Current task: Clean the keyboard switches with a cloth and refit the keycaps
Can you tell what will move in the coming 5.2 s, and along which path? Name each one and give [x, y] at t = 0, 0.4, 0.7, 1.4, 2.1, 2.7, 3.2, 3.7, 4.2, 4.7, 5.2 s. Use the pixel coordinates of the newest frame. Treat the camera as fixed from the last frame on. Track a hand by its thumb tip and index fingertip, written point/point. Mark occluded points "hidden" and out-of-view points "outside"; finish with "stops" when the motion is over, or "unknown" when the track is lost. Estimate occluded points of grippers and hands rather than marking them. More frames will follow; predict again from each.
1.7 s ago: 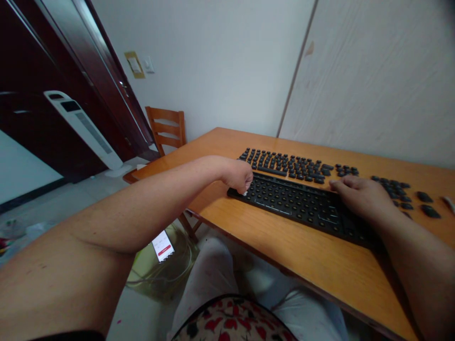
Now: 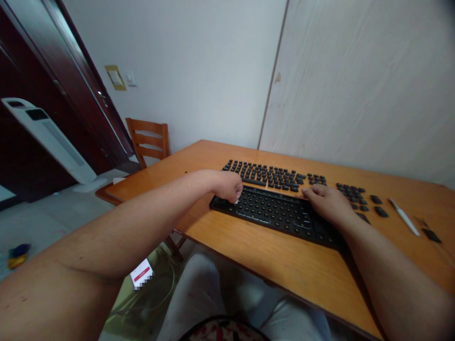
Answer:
white cleaning cloth: [237, 199] [242, 186] [260, 173] [270, 182] [280, 189] [280, 186] [276, 190] [276, 185] [275, 189] [273, 189] [265, 187]
left hand: [232, 202]/[233, 203] [239, 188]/[240, 187] [258, 174]/[256, 176] [282, 176]/[276, 178] [289, 191]/[290, 192] [288, 187]/[283, 197] [286, 194]/[284, 196] [285, 186]/[282, 192] [288, 192]/[281, 194] [282, 191]/[282, 195] [268, 188]/[268, 190]
right hand: [304, 190]/[309, 202] [303, 190]/[309, 202] [302, 190]/[309, 203] [295, 181]/[290, 192] [291, 181]/[293, 200] [295, 182]/[289, 192] [288, 188]/[291, 204] [293, 186]/[285, 185] [287, 194]/[282, 202] [286, 192]/[283, 204] [302, 189]/[307, 200]

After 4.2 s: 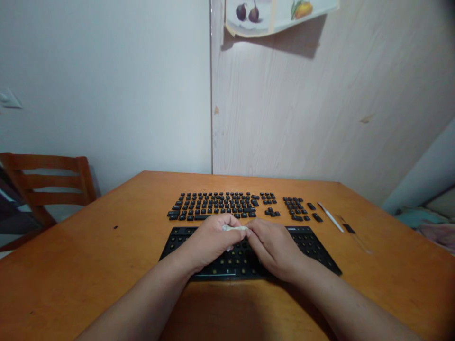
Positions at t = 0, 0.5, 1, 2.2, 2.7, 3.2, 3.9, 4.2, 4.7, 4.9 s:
white cleaning cloth: [235, 229] [232, 230] [224, 225] [233, 237] [240, 242] [242, 244] [244, 248] [245, 250] [249, 247] [250, 248]
left hand: [248, 231]/[242, 234] [241, 232]/[242, 235] [228, 226]/[229, 228] [237, 238]/[237, 241] [239, 243]/[241, 246] [245, 245]/[246, 249] [245, 255]/[242, 259] [246, 251]/[248, 254] [250, 248]/[251, 251] [251, 251]/[251, 256]
right hand: [247, 233]/[244, 241] [246, 231]/[246, 245] [259, 216]/[266, 226] [255, 219]/[260, 228] stops

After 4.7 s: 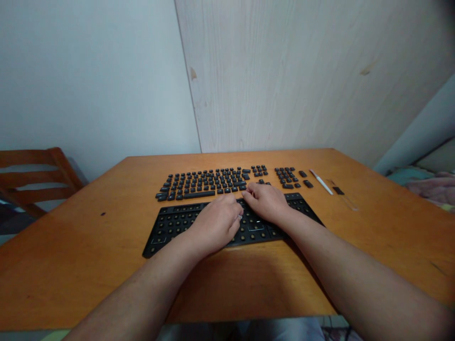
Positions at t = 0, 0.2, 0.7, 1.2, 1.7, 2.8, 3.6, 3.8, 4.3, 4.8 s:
white cleaning cloth: [238, 218] [239, 219] [240, 222] [241, 222] [237, 224] [241, 233] [237, 235] [238, 236] [211, 196] [195, 190]
left hand: [239, 219]/[240, 222] [240, 222]/[240, 226] [242, 223]/[245, 226] [242, 224]/[242, 229] [238, 225]/[239, 229] [236, 235]/[237, 242] [234, 238]/[241, 245] [235, 238]/[241, 245] [217, 198]/[220, 199] [202, 193]/[202, 194]

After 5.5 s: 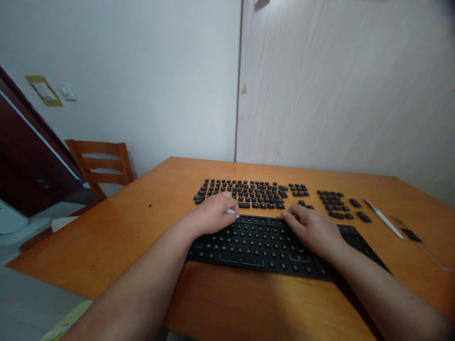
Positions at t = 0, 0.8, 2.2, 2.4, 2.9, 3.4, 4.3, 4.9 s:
white cleaning cloth: [233, 212] [238, 218] [241, 207] [247, 205] [290, 211] [326, 188] [432, 226] [425, 226]
left hand: [234, 214]/[237, 217] [239, 222]/[242, 224] [244, 208]/[244, 210] [251, 203]/[249, 205] [280, 186]/[280, 193] [267, 174]/[271, 174] [197, 179]/[195, 179] [194, 183]/[194, 184]
right hand: [285, 213]/[291, 223] [285, 213]/[291, 222] [284, 212]/[290, 221] [283, 209]/[283, 212] [264, 221]/[270, 187] [301, 189]/[296, 180] [424, 228]/[428, 223] [431, 224]/[443, 217]

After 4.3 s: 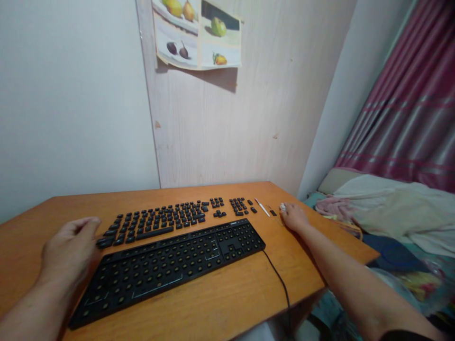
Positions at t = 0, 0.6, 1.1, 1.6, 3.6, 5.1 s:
left hand: [102, 221]/[99, 221] [98, 226]/[99, 228] [94, 224]/[103, 228] [66, 227]/[95, 227] [61, 223]/[90, 224] [46, 228]/[85, 224]
right hand: [282, 209]/[284, 206] [282, 206]/[286, 201] [257, 212]/[253, 210] [246, 220]/[244, 219] [239, 217]/[235, 216] [247, 206]/[239, 212]

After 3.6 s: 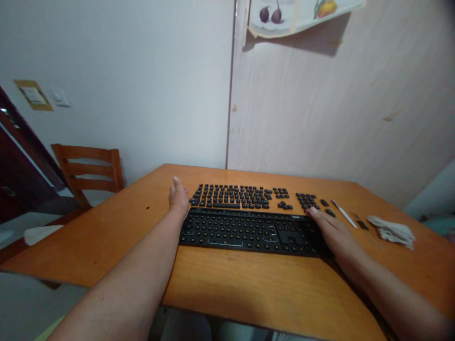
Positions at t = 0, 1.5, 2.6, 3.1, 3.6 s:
right hand: [311, 213]/[304, 211] [324, 203]/[309, 207] [295, 206]/[291, 200] [231, 193]/[231, 195] [211, 186]/[212, 187]

